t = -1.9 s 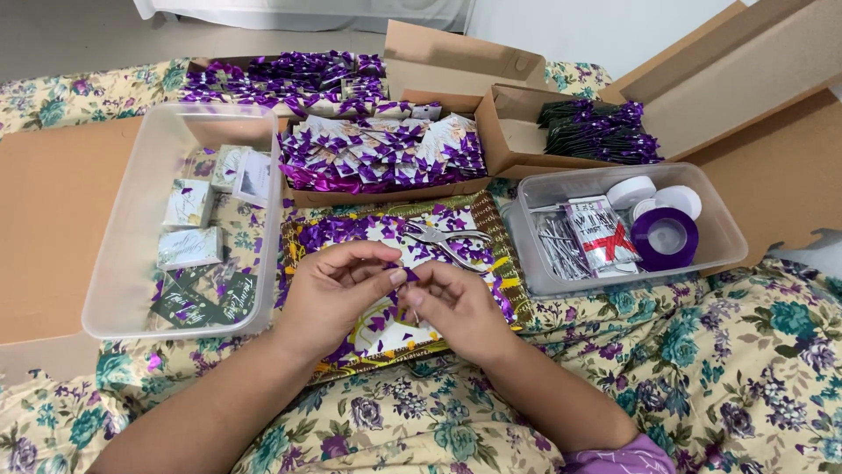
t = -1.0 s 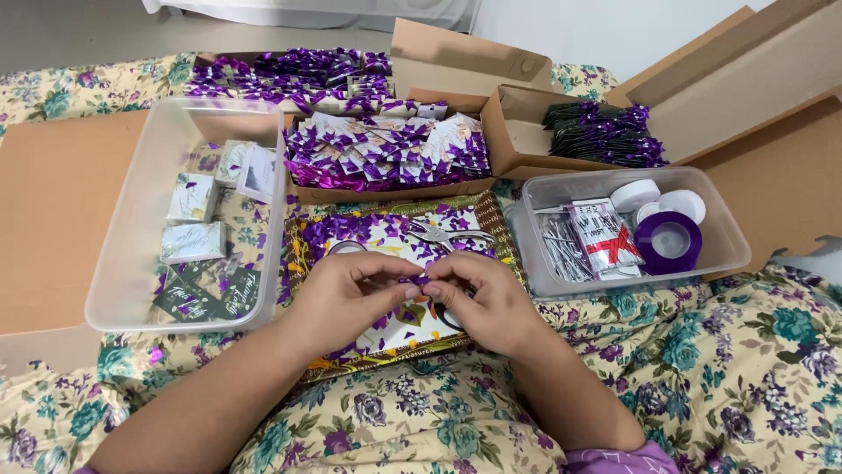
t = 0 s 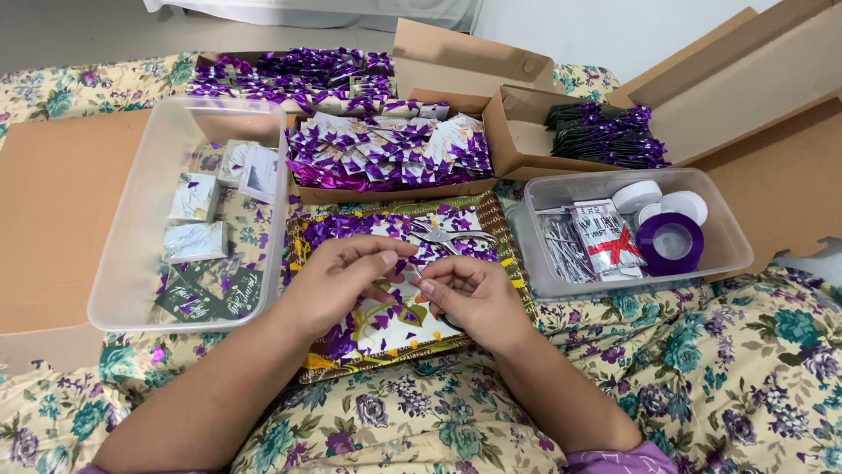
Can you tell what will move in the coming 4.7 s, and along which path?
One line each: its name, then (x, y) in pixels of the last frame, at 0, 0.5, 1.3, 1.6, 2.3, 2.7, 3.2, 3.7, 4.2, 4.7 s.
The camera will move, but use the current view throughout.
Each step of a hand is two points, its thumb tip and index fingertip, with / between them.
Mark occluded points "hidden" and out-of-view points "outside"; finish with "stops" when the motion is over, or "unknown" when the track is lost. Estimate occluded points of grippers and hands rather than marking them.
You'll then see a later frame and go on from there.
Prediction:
purple ribbon bow with silver twist tie: (412, 271) (408, 278) (412, 262) (417, 264) (424, 278) (428, 282) (430, 282) (437, 276) (419, 272) (416, 272)
left hand: (396, 257)/(414, 251) (406, 260)/(410, 257) (400, 263)/(404, 253) (404, 264)/(404, 253) (426, 293)/(429, 286) (426, 292)/(429, 286) (420, 292)/(433, 270) (418, 282)/(433, 265) (409, 272)/(413, 264) (403, 273)/(408, 269)
right hand: (426, 286)/(420, 279) (415, 296)/(411, 290) (431, 283)/(415, 276) (436, 282)/(421, 276) (435, 274)/(423, 265) (436, 271)/(421, 267) (437, 281)/(426, 268) (441, 269)/(432, 265) (422, 279)/(419, 273) (420, 283)/(419, 282)

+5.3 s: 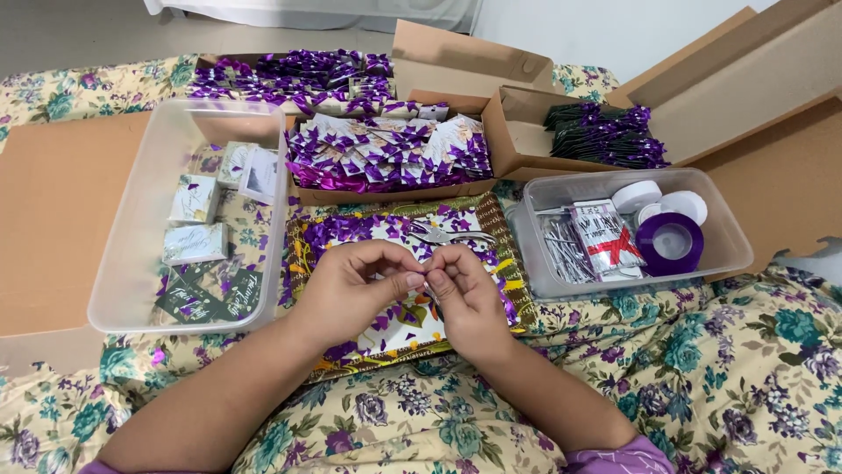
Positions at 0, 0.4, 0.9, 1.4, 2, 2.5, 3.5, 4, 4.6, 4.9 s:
purple ribbon bow with silver twist tie: (424, 274) (422, 260) (422, 271) (425, 270) (409, 272) (413, 255) (430, 283) (420, 271) stops
left hand: (419, 276)/(422, 266) (414, 267)/(409, 254) (415, 273)/(417, 263) (418, 280)/(419, 265) (402, 264)/(403, 260) (399, 253)/(408, 244) (419, 305)/(421, 300) (411, 274)/(416, 251) (409, 269)/(414, 265) (414, 259)/(419, 245)
right hand: (443, 268)/(437, 272) (430, 300)/(421, 262) (419, 292)/(417, 275) (418, 282)/(418, 268) (412, 281)/(407, 293) (425, 269)/(417, 283) (429, 281)/(434, 245) (428, 282)/(424, 272) (421, 282)/(420, 282) (426, 284)/(421, 280)

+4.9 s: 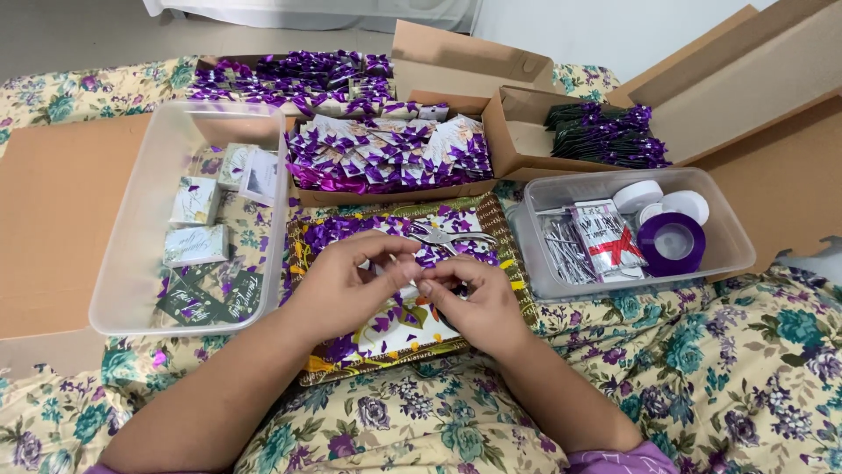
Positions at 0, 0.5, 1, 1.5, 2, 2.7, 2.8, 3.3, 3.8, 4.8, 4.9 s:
dark green name tag: (243, 294) (243, 294) (243, 294) (243, 294) (243, 294) (243, 294) (243, 294) (243, 294) (248, 292) (219, 221) (218, 218)
dark green name tag: hidden hidden hidden hidden hidden hidden hidden hidden hidden (242, 260) (241, 286)
black-handled scissors: (423, 288) (423, 288) (423, 288) (423, 288) (439, 288) stops
left hand: (414, 260)/(418, 246) (411, 271)/(412, 261) (404, 275)/(409, 269) (244, 277)/(240, 206) (248, 290)/(260, 271) (229, 284)/(259, 240) (236, 285)/(257, 252) (227, 278)/(259, 239) (225, 330)/(271, 244) (213, 230)/(207, 247) (218, 216)/(199, 238)
right hand: (426, 285)/(420, 281) (420, 287)/(419, 278) (426, 280)/(421, 272) (421, 300)/(421, 303) (454, 294)/(453, 272) (444, 326)/(441, 277) (445, 324)/(442, 274) (441, 319)/(442, 275) (439, 319)/(441, 276) (437, 317)/(442, 274) (431, 321)/(439, 271)

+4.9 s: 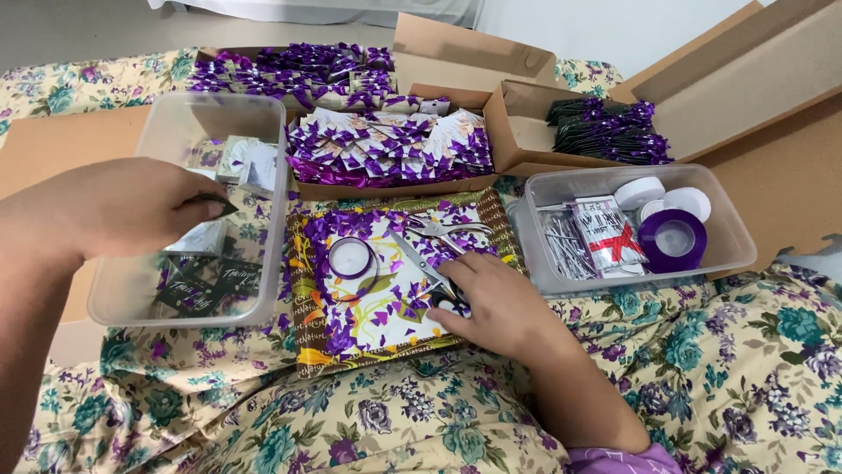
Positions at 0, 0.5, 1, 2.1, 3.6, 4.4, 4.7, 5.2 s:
dark green name tag: (214, 205) (388, 277) (395, 239) (395, 250) (381, 231) (385, 234) stops
silver hole punch pliers: (443, 230) (443, 235) (452, 237) (447, 253) (449, 231) (437, 230) stops
left hand: (216, 206)/(197, 228) (391, 269)/(400, 281) (393, 243)/(409, 242) (393, 256)/(404, 245) (385, 241)/(394, 217) (375, 237)/(397, 224) stops
right hand: (429, 314)/(437, 265) (454, 265)/(449, 230) (467, 264)/(466, 233) (453, 262)/(454, 243) (462, 257)/(461, 223) (419, 292)/(411, 299) (431, 288)/(418, 289) (433, 288)/(424, 287)

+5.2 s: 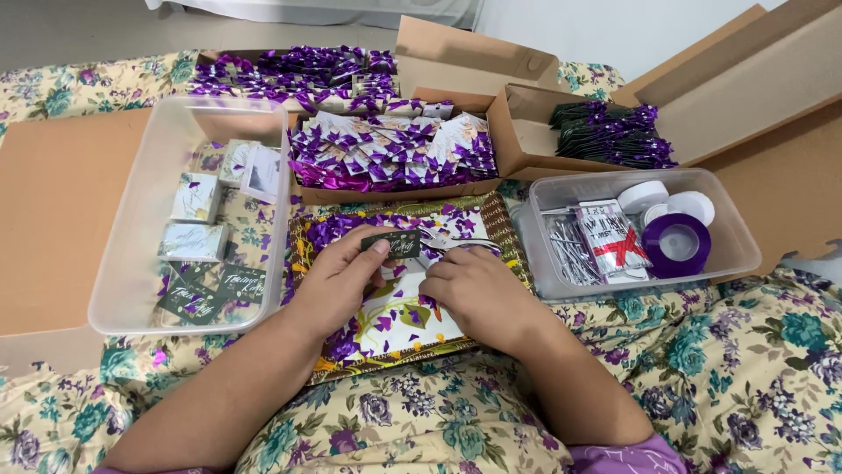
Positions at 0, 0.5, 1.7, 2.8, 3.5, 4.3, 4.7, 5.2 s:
purple ribbon bow with silver twist tie: hidden (447, 252) (425, 252) (419, 271) (418, 274) (416, 272) (420, 274) (425, 279)
dark green name tag: (392, 245) (403, 256) (411, 270) (402, 284) (405, 291) stops
left hand: (377, 247)/(399, 236) (396, 264)/(407, 250) (404, 279)/(412, 256) (408, 270)/(410, 264) (408, 280)/(410, 273) (413, 277)/(416, 271) (410, 274)/(413, 268) (415, 280)/(418, 269)
right hand: (437, 296)/(427, 294) (461, 257)/(455, 246) (436, 258)/(436, 247) (423, 287)/(429, 241) (424, 288)/(420, 280) (420, 277)/(414, 268) (423, 275)/(422, 258) (437, 276)/(429, 258)

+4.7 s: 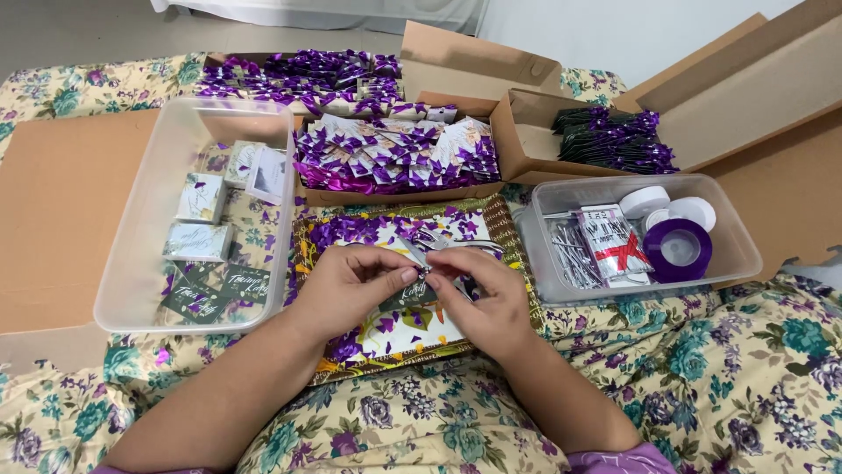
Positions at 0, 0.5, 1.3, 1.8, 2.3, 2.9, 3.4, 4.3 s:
left hand: (414, 274)/(417, 268) (419, 280)/(421, 269) (416, 287)/(421, 282) (418, 291)/(423, 290) (420, 285)/(421, 279) (417, 287)/(418, 280) (417, 296)/(420, 291) (413, 287)/(414, 283)
right hand: (427, 275)/(426, 258) (441, 276)/(433, 259) (437, 280)/(429, 276) (439, 275)/(432, 272) (433, 287)/(427, 278) (442, 278)/(429, 262) (433, 287)/(432, 274) (446, 280)/(439, 261)

